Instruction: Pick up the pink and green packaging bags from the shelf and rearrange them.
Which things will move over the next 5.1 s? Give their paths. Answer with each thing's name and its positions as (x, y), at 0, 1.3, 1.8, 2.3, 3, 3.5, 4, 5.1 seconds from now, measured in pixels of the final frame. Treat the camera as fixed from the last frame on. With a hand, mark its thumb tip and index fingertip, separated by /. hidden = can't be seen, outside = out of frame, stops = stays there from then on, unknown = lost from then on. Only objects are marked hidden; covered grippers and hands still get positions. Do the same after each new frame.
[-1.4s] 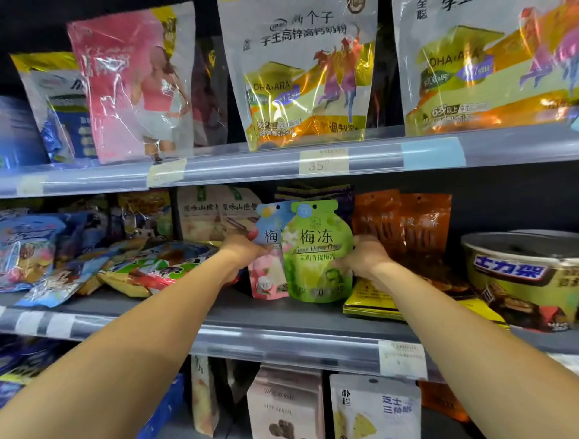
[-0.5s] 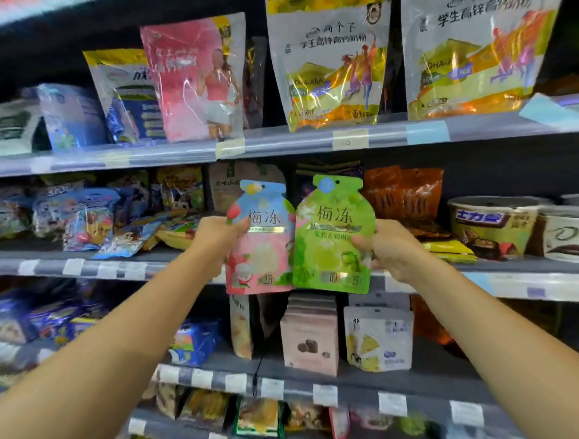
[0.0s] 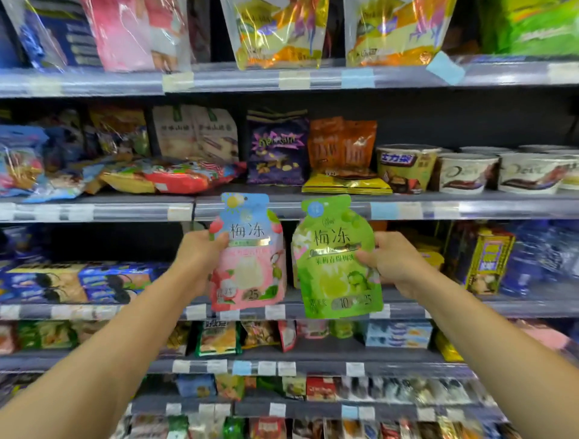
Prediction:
pink and blue jelly pouch: (247, 253) (311, 364) (310, 344) (308, 339) (309, 331) (309, 324) (311, 323) (312, 333)
green jelly pouch: (336, 258) (359, 377) (356, 349) (346, 324) (342, 316) (347, 333) stops
left hand: (227, 233)/(230, 234) (297, 350)/(302, 357) (299, 334)/(299, 337) (297, 331)/(300, 337) (296, 324)/(300, 330) (297, 318)/(300, 315) (301, 336)/(292, 312) (322, 362)/(312, 326)
right hand: (355, 253)/(350, 254) (370, 373)/(365, 372) (365, 347)/(361, 348) (358, 325)/(355, 321) (358, 312)/(358, 302) (372, 341)/(373, 333) (356, 374)/(363, 359) (336, 352)/(341, 320)

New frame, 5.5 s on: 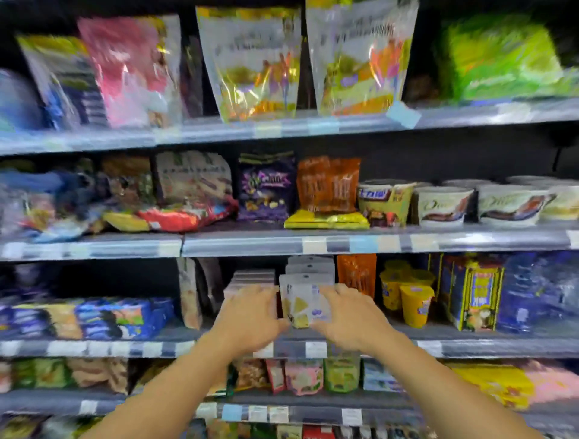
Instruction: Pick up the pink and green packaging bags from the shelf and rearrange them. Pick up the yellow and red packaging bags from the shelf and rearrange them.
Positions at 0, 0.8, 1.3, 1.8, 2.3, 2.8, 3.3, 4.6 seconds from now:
yellow-edged lollipop bag: (127, 219) (127, 219) (127, 219) (127, 219) (127, 219) (127, 219) (141, 214) (126, 201)
left hand: (289, 317)/(278, 280) (103, 312)/(82, 257) outside (60, 221)/(65, 195) (106, 204)/(106, 186) (138, 204)/(136, 192) (150, 198)/(148, 198) (130, 198)/(126, 199)
right hand: (306, 317)/(318, 282) (216, 293)/(239, 227) (118, 248)/(152, 198) (139, 225)/(175, 190) (158, 209)/(191, 190) (181, 201)/(210, 191) (186, 200)/(203, 212) (169, 192)/(204, 201)

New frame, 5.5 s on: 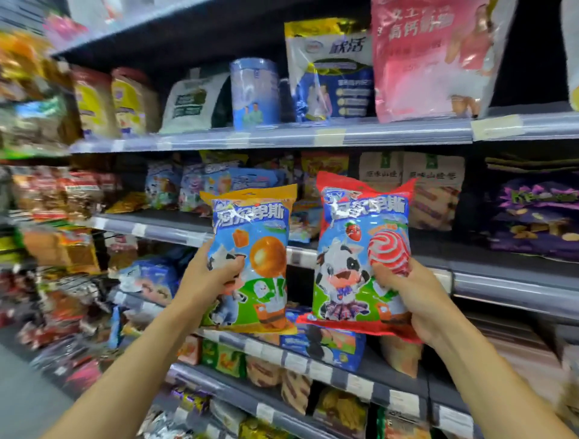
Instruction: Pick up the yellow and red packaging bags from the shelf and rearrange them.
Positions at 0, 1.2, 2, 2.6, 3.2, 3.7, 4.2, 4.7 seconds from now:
yellow-edged lollipop bag: (249, 260) (35, 262) (85, 210) (108, 187) (135, 181) stops
red-edged lollipop bag: (364, 256) (131, 245) (148, 211) (168, 189) (188, 188) (190, 189) stops
left hand: (242, 257)/(237, 241) (11, 250)/(28, 248) (80, 197)/(92, 207) (112, 181)/(125, 187) (146, 183)/(151, 180) (150, 184)/(155, 180) (150, 186)/(155, 182) (150, 198)/(157, 191)
right hand: (371, 265)/(369, 259) (123, 241)/(140, 238) (142, 201)/(150, 211) (151, 176)/(182, 185) (178, 186)/(193, 182) (182, 188)/(192, 188) (142, 217)/(161, 213) (146, 226)/(160, 225)

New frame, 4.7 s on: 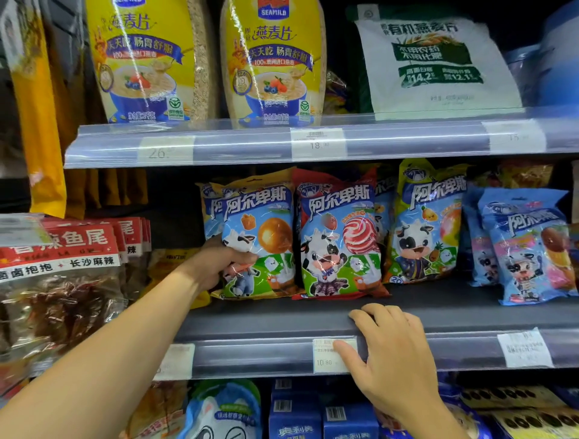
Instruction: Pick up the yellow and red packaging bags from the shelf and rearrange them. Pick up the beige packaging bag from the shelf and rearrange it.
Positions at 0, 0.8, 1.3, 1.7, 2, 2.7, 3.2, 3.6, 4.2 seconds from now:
yellow-edged lollipop bag: (256, 235) (262, 238) (291, 252) hidden hidden hidden hidden hidden hidden
left hand: (257, 263)/(252, 244) (263, 254)/(225, 221) (530, 335)/(495, 258) outside outside outside outside outside outside
right hand: (338, 340)/(353, 325) (339, 336)/(354, 316) outside outside unknown

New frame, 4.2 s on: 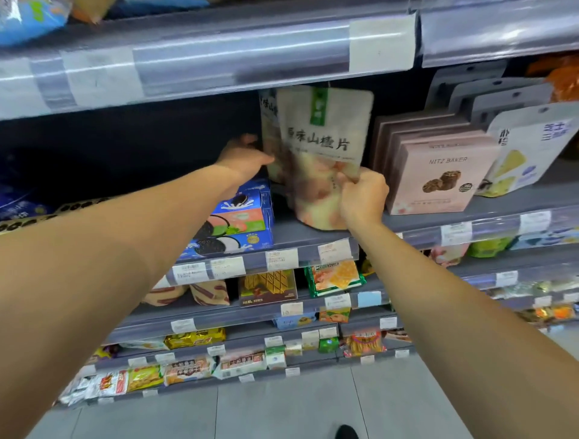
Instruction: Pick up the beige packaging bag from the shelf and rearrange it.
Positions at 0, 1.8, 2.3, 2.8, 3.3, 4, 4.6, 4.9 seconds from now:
beige hawthorn slice pouch: (323, 158) (393, 181) (417, 169) (440, 188) (516, 317) hidden outside outside
beige hawthorn slice pouch: (272, 136) (291, 125) (303, 143) (320, 166) (275, 299) hidden outside outside
left hand: (274, 154)/(256, 135) (295, 133)/(290, 123) unknown
right hand: (340, 174)/(337, 174) (394, 197)/(389, 207) (418, 180)/(413, 194) (446, 196)/(449, 224) (547, 299)/(535, 310) unknown

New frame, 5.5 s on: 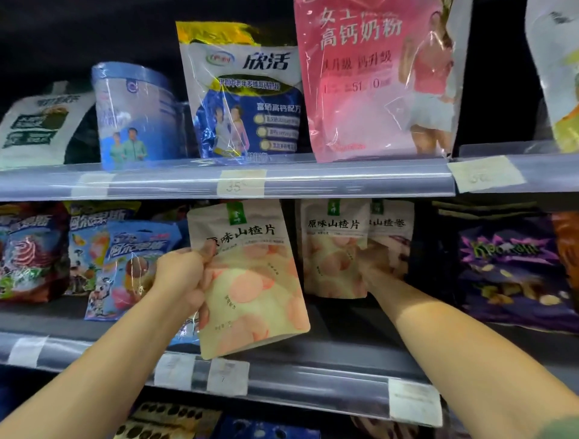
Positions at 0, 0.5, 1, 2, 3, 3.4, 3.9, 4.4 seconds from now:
beige hawthorn slice pouch: (335, 246) (328, 244) (350, 236) hidden hidden hidden hidden hidden
beige hawthorn slice pouch: (247, 276) (265, 273) (304, 261) (328, 249) (316, 247) (316, 246) (319, 241) (319, 241)
left hand: (215, 243)/(213, 247) (232, 241)/(234, 247) (281, 241)/(282, 246) (315, 297)/(310, 268) (293, 288)/(296, 258) (298, 278)/(293, 262) (301, 312)/(285, 288) outside
right hand: (351, 238)/(353, 247) (342, 246)/(337, 247) (365, 296)/(375, 290) (356, 370)/(374, 347) (359, 367)/(381, 355) (361, 367)/(376, 345) (366, 368)/(384, 343) outside

